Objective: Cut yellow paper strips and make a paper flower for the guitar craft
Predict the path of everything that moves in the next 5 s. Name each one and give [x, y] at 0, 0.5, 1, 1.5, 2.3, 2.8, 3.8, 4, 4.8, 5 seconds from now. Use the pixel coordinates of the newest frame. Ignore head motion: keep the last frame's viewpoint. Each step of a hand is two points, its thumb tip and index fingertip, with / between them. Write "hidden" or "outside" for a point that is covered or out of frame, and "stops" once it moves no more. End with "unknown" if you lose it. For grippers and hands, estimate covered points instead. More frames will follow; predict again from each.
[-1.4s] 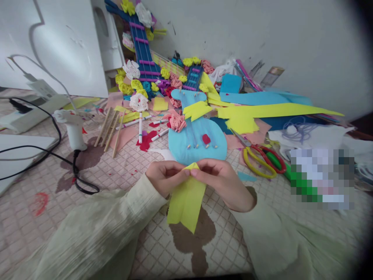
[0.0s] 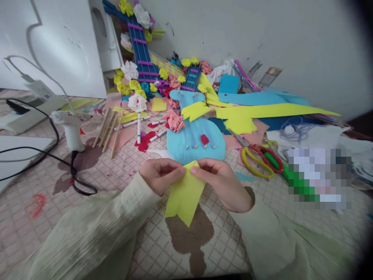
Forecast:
folded yellow paper piece: [185, 194] [187, 194] [185, 198] [186, 199] [187, 197] [186, 196] [189, 186] [196, 173] [190, 188] [194, 183]
left hand: [186, 170]/[186, 173] [185, 168]/[183, 170] [188, 172]/[186, 175] [189, 171]/[186, 174] [186, 168]/[179, 175] [187, 169]/[173, 177] [185, 165]/[177, 173] [195, 180]/[191, 175] [185, 173]/[183, 179] [191, 175]/[190, 176]
right hand: [192, 169]/[189, 171] [191, 168]/[189, 171] [188, 175]/[188, 177] [185, 179]/[185, 181] [189, 173]/[190, 177] [189, 172]/[189, 175] [195, 166]/[192, 166] [202, 159]/[201, 161] [190, 172]/[187, 169] [192, 164]/[192, 168]

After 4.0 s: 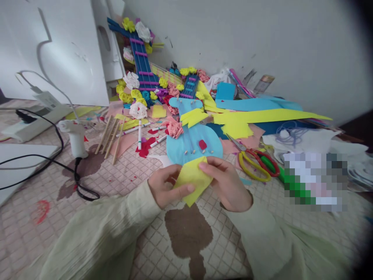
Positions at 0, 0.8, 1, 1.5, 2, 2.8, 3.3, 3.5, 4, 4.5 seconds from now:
folded yellow paper piece: [194, 178] [189, 192] [192, 188] [184, 190] [181, 192] [180, 191] [180, 196] stops
left hand: [193, 185]/[189, 179] [184, 178]/[182, 184] [189, 179]/[188, 181] [188, 175]/[189, 182] [187, 173]/[188, 181] [187, 175]/[188, 181] [189, 177]/[188, 184] [191, 180]/[189, 186] [191, 182]/[188, 188] [190, 183]/[187, 190]
right hand: [200, 165]/[198, 166] [188, 177]/[186, 174] [190, 169]/[190, 173] [194, 168]/[196, 168] [192, 176]/[188, 176] [192, 168]/[190, 175] [189, 175]/[187, 173] stops

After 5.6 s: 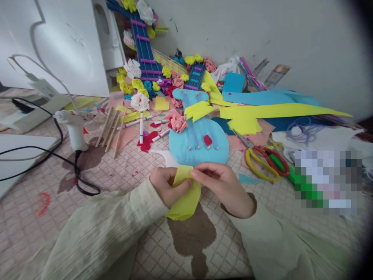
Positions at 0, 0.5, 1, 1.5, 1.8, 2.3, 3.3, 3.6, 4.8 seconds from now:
folded yellow paper piece: [185, 197] [184, 194] [183, 194] [188, 194] [190, 193] [193, 195] [190, 205] stops
left hand: [194, 182]/[190, 188] [193, 179]/[187, 187] [191, 176]/[188, 181] [192, 174]/[189, 183] [190, 174]/[184, 169] [189, 174]/[188, 172] [193, 179]/[187, 170] [193, 181]/[188, 171] [191, 178]/[188, 174]

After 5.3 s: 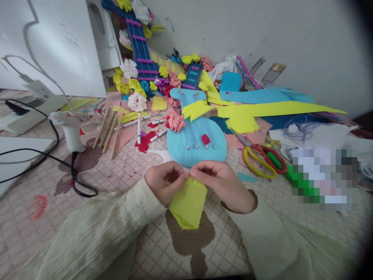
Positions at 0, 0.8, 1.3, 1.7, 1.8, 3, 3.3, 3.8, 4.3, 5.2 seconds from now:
folded yellow paper piece: [188, 202] [185, 192] [185, 192] [185, 193] [185, 194] [184, 196] [184, 195] [183, 196] [181, 195] [180, 190]
left hand: [189, 175]/[183, 181] [188, 169]/[185, 176] [190, 174]/[187, 180] [190, 176]/[186, 181] [190, 177]/[188, 182] [193, 182]/[191, 182] [196, 184]/[192, 185] [193, 180]/[190, 185] [190, 178]/[188, 184] [187, 173]/[184, 179]

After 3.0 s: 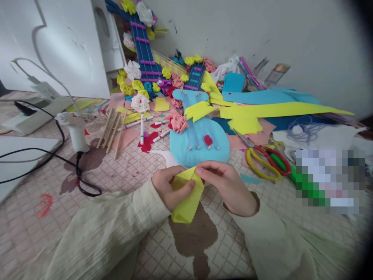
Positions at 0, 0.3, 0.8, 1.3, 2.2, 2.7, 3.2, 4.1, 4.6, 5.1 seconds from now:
folded yellow paper piece: [187, 197] [187, 196] [186, 197] [184, 195] [182, 191] [184, 186] [188, 184] [197, 203] [194, 207] [192, 217]
left hand: [196, 183]/[194, 183] [199, 185]/[194, 186] [196, 181]/[192, 186] [193, 179]/[191, 184] [190, 174]/[187, 179] [190, 171]/[184, 178] [193, 186]/[186, 185] [188, 197]/[181, 196] [182, 199]/[177, 196] [161, 224]/[171, 212]
right hand: [196, 170]/[194, 172] [196, 170]/[193, 172] [196, 171]/[194, 172] [194, 173]/[191, 174] [192, 175]/[188, 175] [193, 170]/[190, 172] [203, 164]/[199, 165] [218, 189]/[212, 189] [223, 212]/[212, 198] [223, 219]/[213, 222]

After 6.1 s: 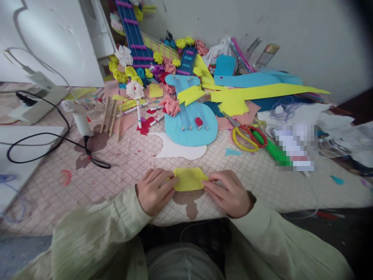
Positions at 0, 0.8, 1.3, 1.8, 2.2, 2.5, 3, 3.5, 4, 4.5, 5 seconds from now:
folded yellow paper piece: [189, 179] [187, 169] stops
left hand: [173, 185]/[179, 182] [175, 180]/[179, 179] [176, 178]/[177, 179] [177, 176]/[176, 178] [177, 175]/[174, 177] [176, 174]/[173, 178] stops
right hand: [209, 183]/[203, 184] [207, 174]/[201, 176] [205, 175]/[200, 174] [202, 173]/[201, 175] [200, 173]/[201, 175] [200, 171]/[201, 175] [200, 171]/[203, 176] [200, 171]/[203, 177] [200, 171]/[205, 175] [193, 177]/[183, 177] [196, 189]/[186, 178]

